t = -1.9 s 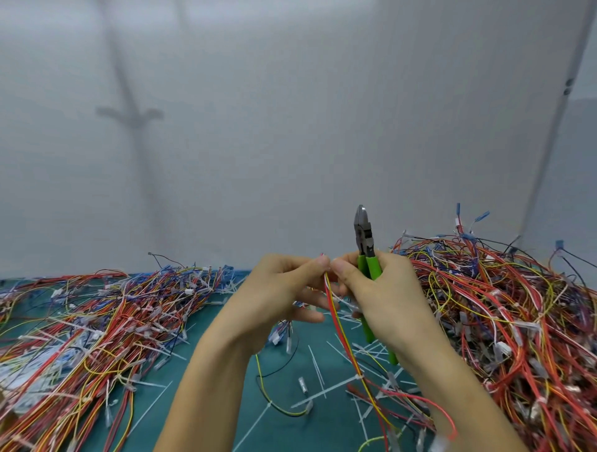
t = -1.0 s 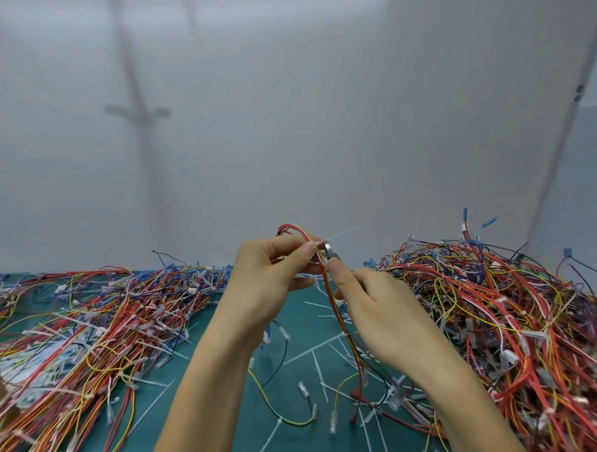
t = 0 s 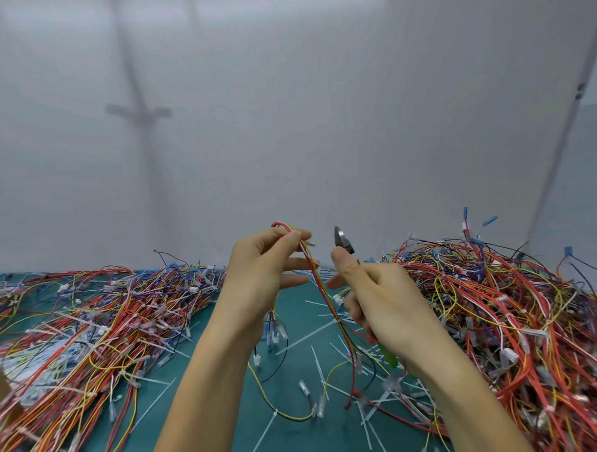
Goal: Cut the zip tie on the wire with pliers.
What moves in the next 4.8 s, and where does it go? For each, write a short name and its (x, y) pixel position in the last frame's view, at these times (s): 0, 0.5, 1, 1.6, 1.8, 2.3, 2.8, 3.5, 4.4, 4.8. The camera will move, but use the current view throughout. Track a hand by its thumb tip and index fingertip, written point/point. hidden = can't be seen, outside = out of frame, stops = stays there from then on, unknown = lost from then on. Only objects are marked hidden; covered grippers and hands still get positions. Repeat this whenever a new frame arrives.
green-handled cutting pliers: (354, 266) (351, 285) (386, 259) (394, 259) (389, 260) (337, 253) (339, 252) (333, 254) (381, 265) (390, 263)
multicolored wire harness: (298, 242) (293, 244) (337, 272) (349, 266) (341, 267) (322, 257) (323, 259) (321, 260) (352, 290) (354, 298)
left hand: (297, 233)/(313, 234) (292, 222)/(292, 209) (323, 279)/(342, 267) (359, 250)/(380, 240) (339, 250)/(352, 256) (321, 238)/(330, 237) (324, 240)/(330, 236) (319, 241)/(324, 239) (329, 278)/(366, 254) (256, 340)/(231, 351)
right hand: (332, 241)/(338, 295) (305, 307)/(317, 305) (339, 265)/(345, 262) (353, 256)/(358, 257) (353, 253)/(357, 264) (341, 254)/(354, 304) (337, 257)/(363, 303) (333, 256)/(358, 309) (333, 254)/(338, 265) (354, 251)/(354, 268)

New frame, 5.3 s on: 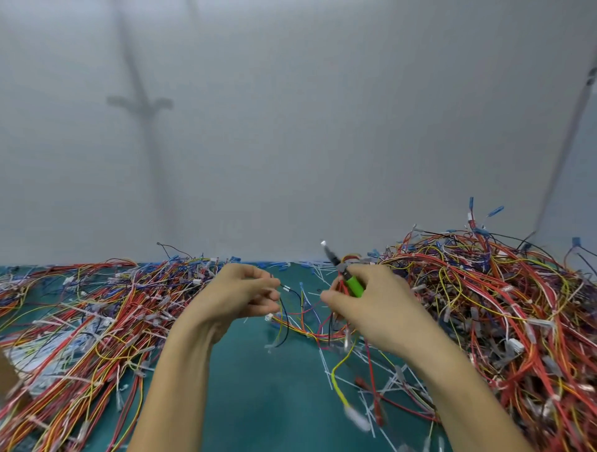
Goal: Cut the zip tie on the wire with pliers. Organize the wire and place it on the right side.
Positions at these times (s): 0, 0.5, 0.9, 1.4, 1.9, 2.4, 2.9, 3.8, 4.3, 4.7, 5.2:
green-handled cutting pliers: (352, 282) (334, 299) (343, 285) (324, 265) (319, 261) (334, 323) (300, 374) (288, 376) (287, 381) (297, 390) (297, 390)
multicolored wire harness: (331, 322) (311, 326) (308, 324) (305, 333) (304, 334) (290, 334) (318, 338) (316, 343) (318, 342) (323, 338) (331, 344)
left hand: (279, 282)/(275, 287) (295, 254)/(303, 253) (303, 249)/(304, 239) (307, 245)/(308, 233) (312, 248)/(312, 236) (272, 254)/(273, 246) (285, 257)/(287, 254) (294, 261)/(296, 258) (294, 262)/(296, 258) (272, 267)/(283, 255) (310, 308)/(316, 320)
right hand: (321, 288)/(339, 296) (299, 290)/(342, 321) (318, 262)/(342, 307) (318, 262)/(338, 306) (317, 263)/(349, 313) (300, 318)/(346, 344) (266, 377)/(286, 348) (261, 378)/(284, 357) (260, 376)/(282, 357) (349, 332)/(347, 317) (356, 335)/(357, 335)

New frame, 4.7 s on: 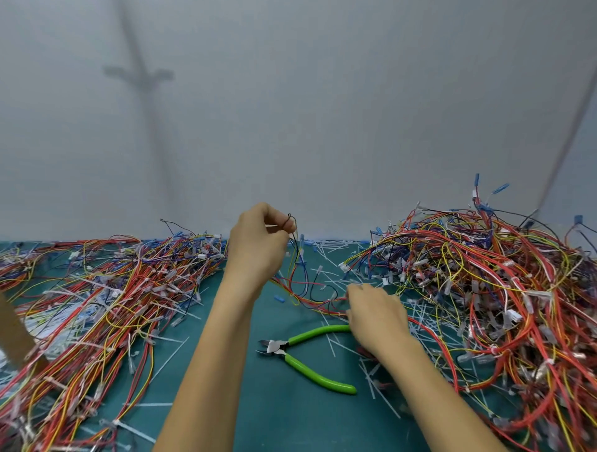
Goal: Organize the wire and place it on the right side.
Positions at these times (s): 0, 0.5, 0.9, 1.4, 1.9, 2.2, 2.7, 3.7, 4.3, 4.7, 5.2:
multicolored wire harness: (326, 309) (334, 315) (338, 250) (321, 243) (343, 238) (344, 239) (325, 257) (384, 216) (371, 223) (328, 218) (326, 222)
left hand: (277, 240)/(288, 228) (315, 280)/(321, 291) (298, 233)/(288, 265) (310, 215)/(313, 201) (318, 217)/(327, 198) (300, 190)/(311, 204) (315, 199)/(326, 190) (340, 264)/(344, 256) (370, 250)/(379, 251) (337, 210)/(345, 218) (306, 200)/(325, 202)
right hand: (351, 304)/(350, 291) (358, 308)/(359, 308) (365, 244)/(361, 247) (321, 267)/(326, 265) (334, 238)/(331, 238) (338, 243)/(340, 242) (331, 260)/(315, 252) (387, 207)/(383, 196) (378, 211)/(368, 205) (360, 196)/(345, 208) (333, 234)/(313, 246)

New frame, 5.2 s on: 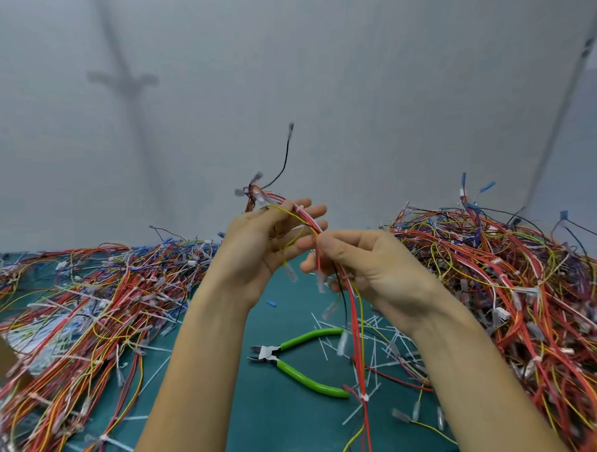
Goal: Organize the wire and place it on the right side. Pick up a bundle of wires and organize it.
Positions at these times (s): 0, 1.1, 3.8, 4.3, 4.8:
multicolored wire harness: (312, 226) (296, 219) hidden hidden hidden
left hand: (292, 204)/(312, 206) (290, 212)/(279, 201) unknown
right hand: (318, 238)/(299, 250) (305, 266)/(317, 228) (368, 199)/(357, 188) (338, 225)/(333, 214) (323, 234)/(319, 227)

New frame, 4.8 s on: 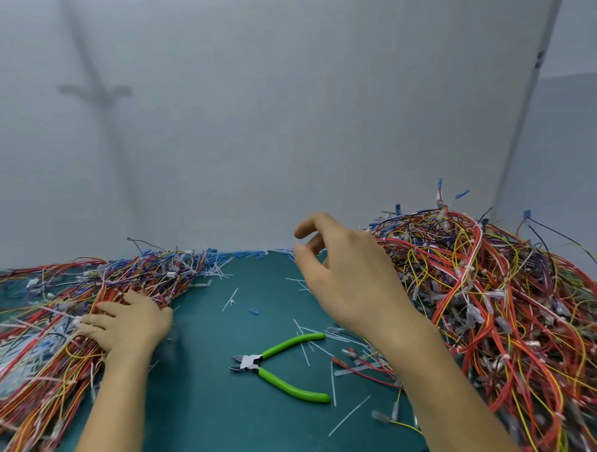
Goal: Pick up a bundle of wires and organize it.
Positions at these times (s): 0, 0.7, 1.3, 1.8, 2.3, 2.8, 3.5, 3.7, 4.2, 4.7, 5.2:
multicolored wire harness: hidden hidden hidden hidden (131, 267) (169, 210) (318, 242) (317, 253) (309, 259) (283, 279) (319, 254)
pile of zip-tied wire harnesses: (84, 331) (84, 331) (84, 331) (84, 331) (84, 331) (84, 331) (84, 331) (84, 331) (155, 345) (146, 342) (144, 337)
left hand: (163, 303)/(118, 298) (137, 286)/(109, 288) (144, 307)/(108, 299) (124, 283)/(94, 288) (132, 257)/(133, 260) (177, 207)/(172, 203) (320, 251)/(327, 241) (268, 245)/(297, 238) (197, 309)/(200, 287) (214, 279)/(212, 276) (178, 222)/(191, 225)
right hand: (296, 241)/(292, 234) (287, 248)/(285, 247) (288, 250)/(286, 252) (281, 248)/(281, 257) (281, 252)/(281, 262) (283, 243)/(277, 250) (317, 226)/(310, 242) (315, 233)/(313, 258) (306, 236)/(305, 255) (281, 263)/(283, 276) (322, 228)/(316, 236)

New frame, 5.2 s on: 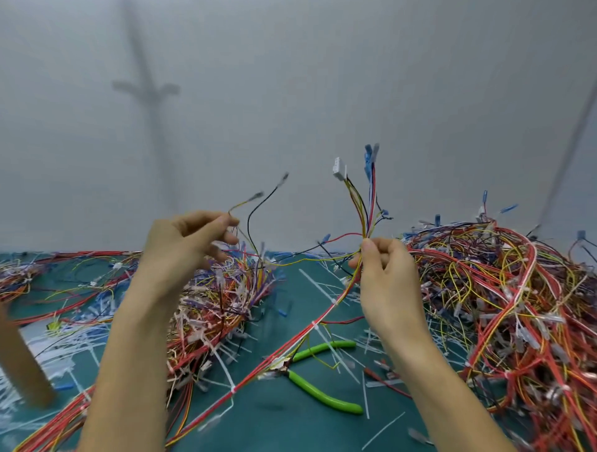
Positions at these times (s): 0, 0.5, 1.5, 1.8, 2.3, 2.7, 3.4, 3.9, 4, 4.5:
multicolored wire harness: (362, 261) (364, 261) (436, 226) (431, 225) (430, 230) (406, 200) (377, 242) (366, 250) (366, 251) (352, 253)
pile of zip-tied wire harnesses: (196, 331) (184, 339) (203, 332) (178, 335) (178, 335) (178, 335) (150, 321) (153, 332) stops
left hand: (224, 220)/(236, 223) (249, 263)/(255, 271) (228, 247)/(217, 262) (344, 281)/(329, 280) (318, 310)/(306, 309) (327, 253)/(332, 255) (206, 280)/(206, 271) (284, 247)/(286, 236) (307, 235)/(315, 232) (363, 230)/(363, 251)
right hand: (366, 235)/(360, 242) (369, 238)/(363, 245) (453, 199)/(444, 203) (446, 202)/(442, 203) (435, 210)/(444, 194) (431, 206)/(435, 197) (387, 238)/(383, 230) (365, 235)/(377, 231) (363, 234)/(380, 227) (348, 245)/(358, 224)

